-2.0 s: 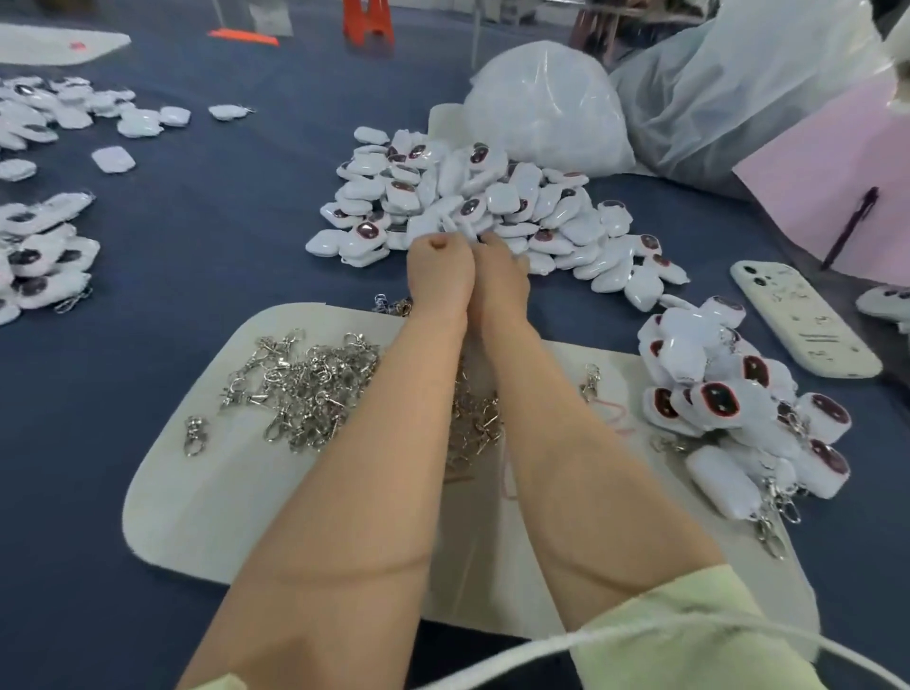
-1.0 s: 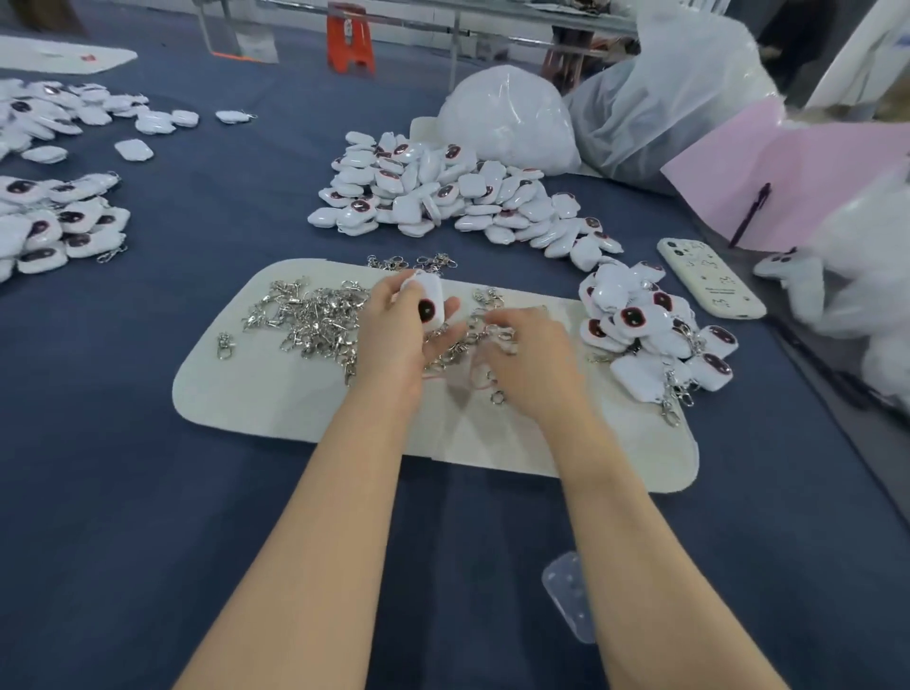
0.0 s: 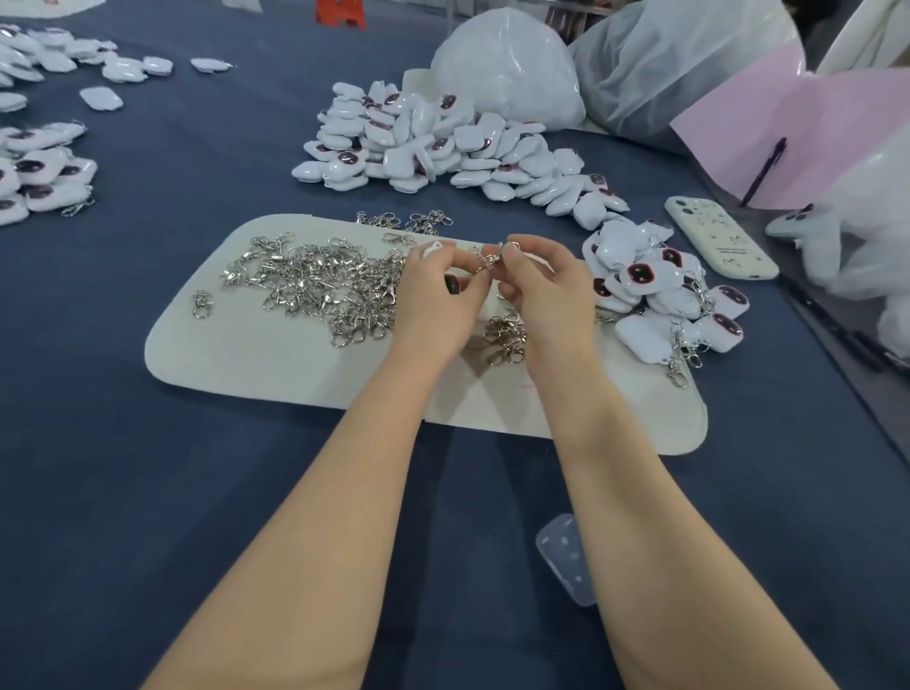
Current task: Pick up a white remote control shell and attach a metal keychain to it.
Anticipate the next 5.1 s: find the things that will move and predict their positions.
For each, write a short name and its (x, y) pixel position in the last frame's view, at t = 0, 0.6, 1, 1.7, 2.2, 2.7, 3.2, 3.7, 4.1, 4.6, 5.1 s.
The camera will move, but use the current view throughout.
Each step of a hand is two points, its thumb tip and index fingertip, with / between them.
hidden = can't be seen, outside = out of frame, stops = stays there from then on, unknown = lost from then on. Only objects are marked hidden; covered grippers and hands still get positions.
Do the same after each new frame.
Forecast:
white remote shell with dark red-rimmed button panel: (446, 276) (433, 268) (438, 258) (440, 261) (442, 255) (444, 266) (443, 263) (441, 262) (441, 261) (439, 263) (456, 286)
metal keychain clasp: (491, 262) (476, 267) (486, 269) (479, 264) (487, 263) (483, 266) (483, 268) (481, 270) (481, 271) stops
left hand: (483, 271)/(479, 267) (466, 257)/(473, 260) (470, 259)/(470, 266) (468, 267)/(471, 269) (475, 263)/(479, 253) (473, 266)/(471, 270) (467, 263)/(469, 267) (465, 262)/(470, 269) (463, 262)/(466, 267) (459, 263)/(466, 270) (467, 269)/(469, 279)
right hand: (507, 248)/(508, 241) (476, 277)/(462, 252) (488, 272)/(478, 261) (481, 268)/(487, 264) (493, 274)/(489, 266) (492, 268)/(483, 259) (492, 270)/(491, 265) (484, 276)/(490, 266) (486, 275)/(487, 264) (483, 279)/(479, 269) (488, 283)/(486, 275)

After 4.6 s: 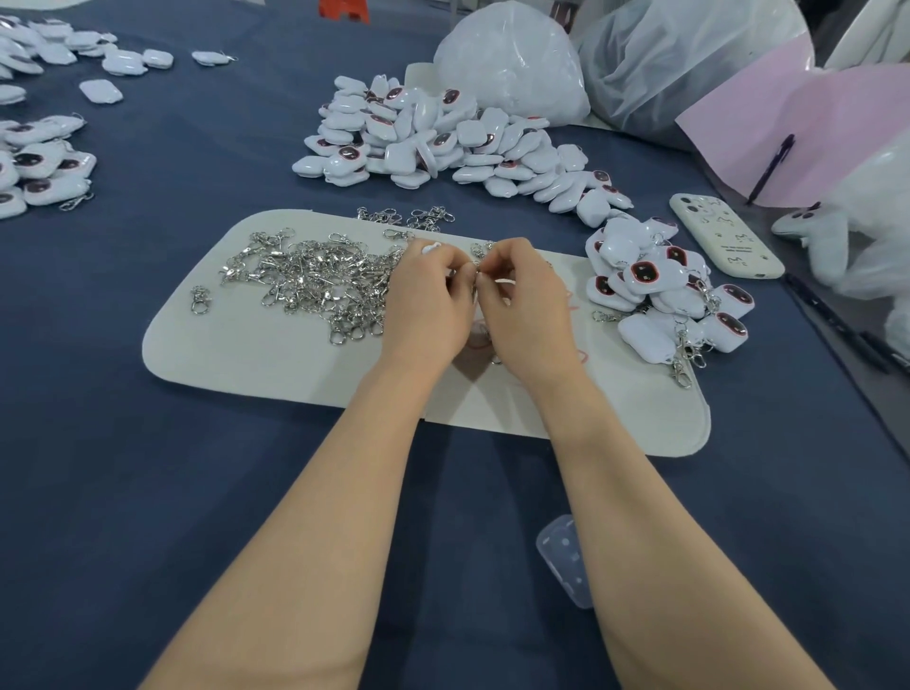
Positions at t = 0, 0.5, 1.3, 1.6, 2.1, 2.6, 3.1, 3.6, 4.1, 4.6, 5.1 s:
white remote shell with dark red-rimmed button panel: (439, 260) (456, 284) (447, 279) (445, 278) (443, 282) (454, 281) (463, 276) (451, 277) (447, 269) (473, 269) (459, 269)
metal keychain clasp: (478, 272) (480, 275) (478, 272) (478, 273) (474, 270) (491, 275) (494, 272) (480, 275) (481, 269) (498, 247) (484, 261)
left hand: (459, 261)/(466, 268) (468, 267)/(469, 276) (471, 265)/(474, 271) (470, 264)/(474, 272) (471, 266)/(474, 272) (467, 268)/(450, 234) (479, 270)/(476, 248) (469, 273)/(466, 261) (454, 259)/(460, 250) (478, 253)/(482, 247) (458, 257)/(470, 248)
right hand: (484, 277)/(480, 267) (488, 281)/(487, 273) (482, 278)/(482, 262) (481, 279)/(485, 267) (477, 270)/(482, 277) (503, 267)/(503, 271) (505, 269)/(504, 268) (490, 277)/(487, 281) (485, 276)/(483, 273) (507, 249)/(497, 245) (497, 260)/(488, 267)

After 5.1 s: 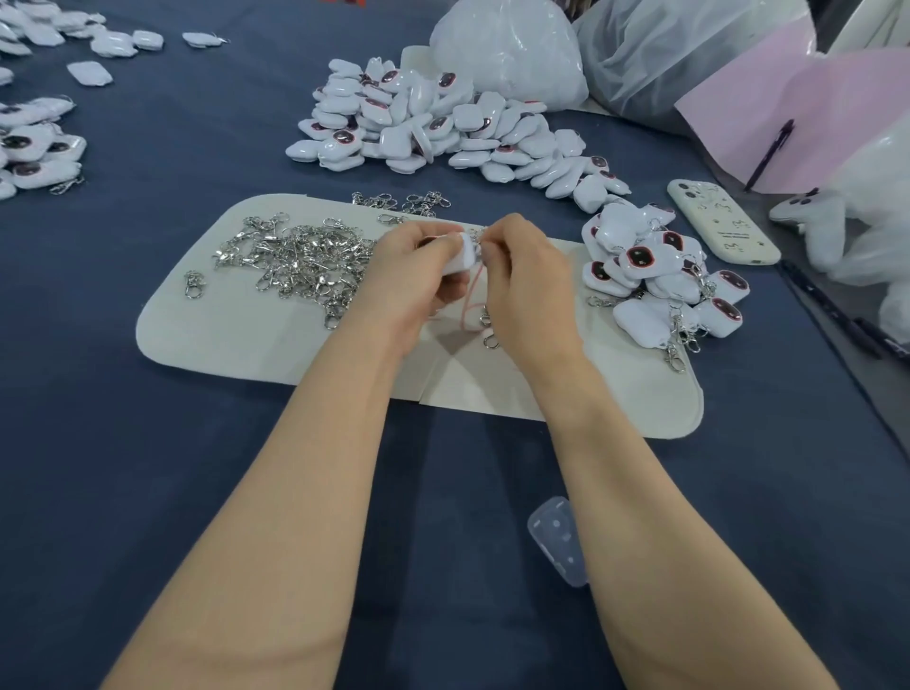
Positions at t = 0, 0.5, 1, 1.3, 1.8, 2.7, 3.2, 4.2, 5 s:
white remote shell with dark red-rimmed button panel: (454, 253) (457, 252) (468, 253) (437, 248) (449, 252) (436, 239) (450, 238) (439, 238) (447, 237)
left hand: (453, 241)/(464, 232) (455, 240)/(459, 236) (468, 241)/(469, 249) (449, 232)/(449, 231) (457, 236)/(452, 240) (440, 226)/(433, 227) (451, 224)/(443, 224) (445, 227)/(441, 214) (457, 227)/(453, 203)
right hand: (492, 244)/(483, 251) (483, 244)/(478, 244) (504, 232)/(501, 232) (485, 255)/(482, 258) (493, 247)/(491, 238) (497, 252)/(493, 248) (490, 235)/(485, 233) (477, 254)/(473, 248) (495, 248)/(488, 249)

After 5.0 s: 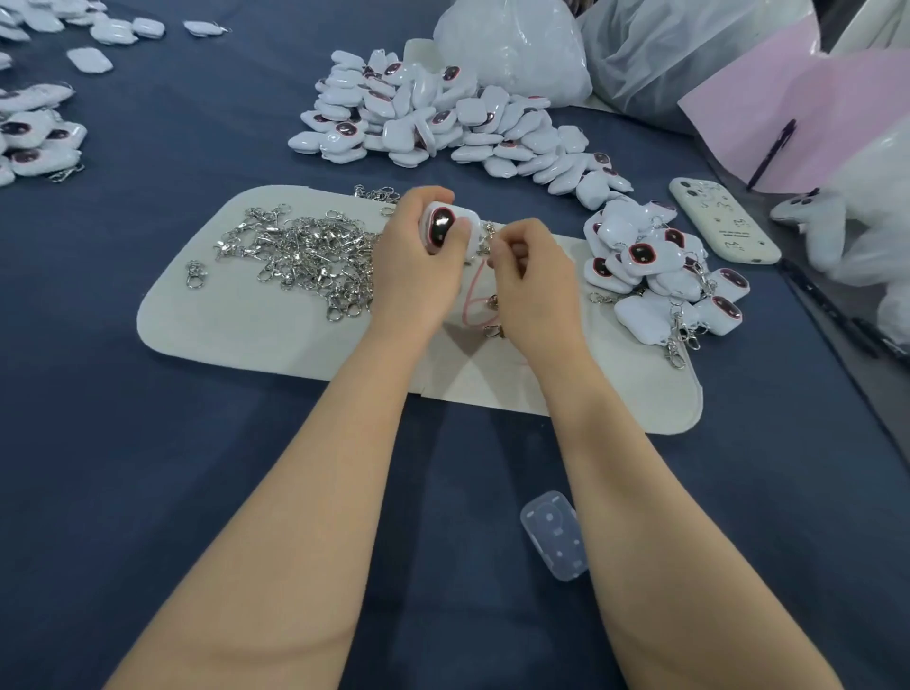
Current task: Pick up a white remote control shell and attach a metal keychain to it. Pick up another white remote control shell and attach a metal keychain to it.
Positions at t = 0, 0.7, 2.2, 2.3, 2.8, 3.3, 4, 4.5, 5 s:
white remote shell with dark red-rimmed button panel: (449, 230) (667, 218) hidden hidden hidden hidden hidden hidden hidden
white remote shell with dark red-rimmed button panel: hidden hidden (445, 165) (433, 152) (456, 220) (417, 201) (445, 234) (446, 231) (439, 220)
metal keychain clasp: hidden hidden hidden hidden hidden (437, 277) (482, 223) (479, 215) (469, 205)
bunch of white remote shells: hidden hidden (458, 186) (464, 178) (484, 196) stops
left hand: (460, 221)/(456, 196) (478, 239)/(488, 224) (451, 154)/(448, 150) (443, 132)/(444, 130) (459, 227)/(446, 186) (419, 185)/(418, 165) (455, 222)/(472, 208) (466, 218)/(472, 216) (458, 207)/(464, 202)
right hand: (497, 242)/(490, 243) (679, 228)/(711, 211) (479, 184)/(489, 170) (492, 181)/(506, 166) (489, 245)/(486, 207) (433, 286)/(438, 272) (494, 226)/(498, 211) (504, 234)/(486, 211) (477, 212)/(469, 194)

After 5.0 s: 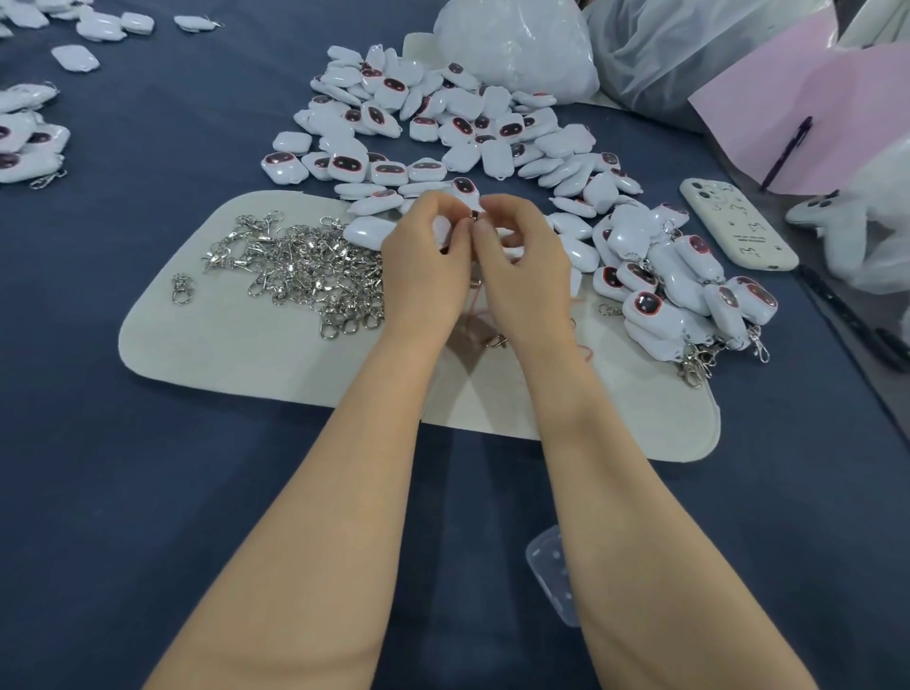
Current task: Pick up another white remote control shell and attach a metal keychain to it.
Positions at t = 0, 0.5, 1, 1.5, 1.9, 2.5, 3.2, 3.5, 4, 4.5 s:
white remote shell with dark red-rimmed button panel: (442, 232) (451, 233) (443, 232) (449, 232) (449, 231) (448, 233) (443, 238) (445, 239) (474, 259) (463, 242)
metal keychain clasp: (475, 216) (489, 227) (480, 229) (482, 229) (481, 228) (480, 234) (478, 245) (490, 241) (498, 233) (499, 233)
left hand: (462, 218)/(469, 213) (473, 226)/(479, 204) (465, 222)/(465, 204) (464, 223)/(466, 201) (466, 228)/(470, 209) (464, 229)/(467, 214) (470, 239)/(463, 222) (475, 232)/(455, 213) (480, 230)/(479, 211) (470, 245)/(491, 211)
right hand: (484, 224)/(475, 204) (511, 232)/(494, 214) (488, 235)/(488, 228) (488, 233)/(490, 227) (489, 235)/(488, 227) (485, 238)/(488, 233) (486, 250)/(487, 246) (500, 242)/(500, 237) (510, 236)/(509, 233) (511, 237)/(506, 235)

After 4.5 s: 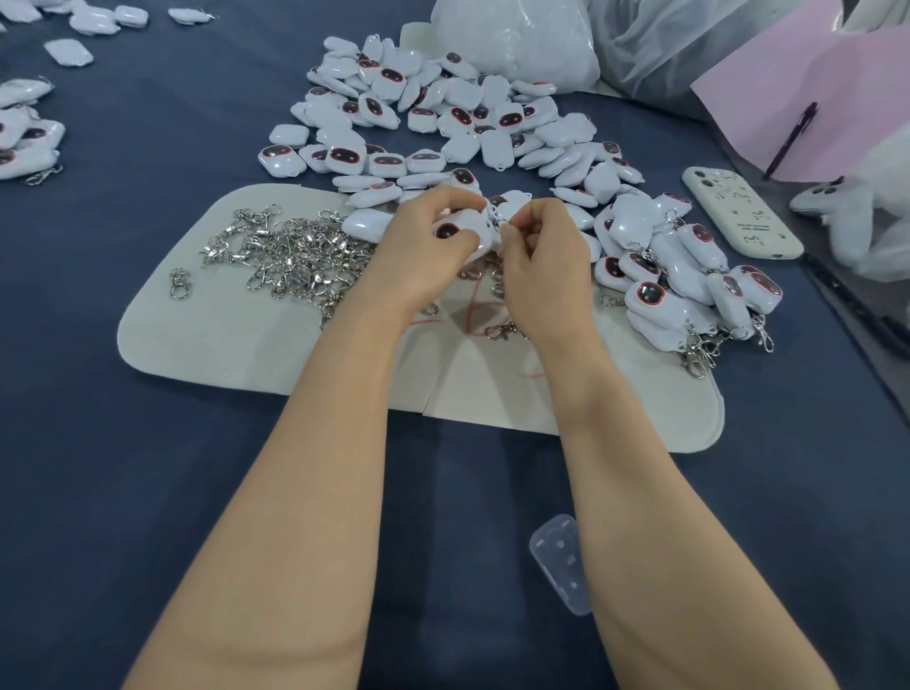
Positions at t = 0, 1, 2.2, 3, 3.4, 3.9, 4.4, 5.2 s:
white remote shell with dark red-rimmed button panel: (464, 233) (451, 236) (447, 234) (442, 233) (441, 229) (448, 235) (434, 230) (447, 231)
metal keychain clasp: (499, 223) (481, 237) (487, 228) (482, 222) (480, 218) (485, 223) (472, 222) (482, 220)
left hand: (470, 236)/(491, 201) (457, 238)/(472, 209) (481, 230)/(483, 236) (470, 215)/(467, 226) (468, 212)/(482, 224) (475, 223)/(480, 225) (459, 220)/(468, 223) (464, 211)/(470, 216)
right hand: (512, 227)/(507, 225) (497, 245)/(489, 242) (498, 232)/(494, 221) (492, 229)/(487, 220) (482, 228)/(487, 221) (492, 224)/(492, 221) (472, 240)/(469, 217) (487, 225)/(490, 217)

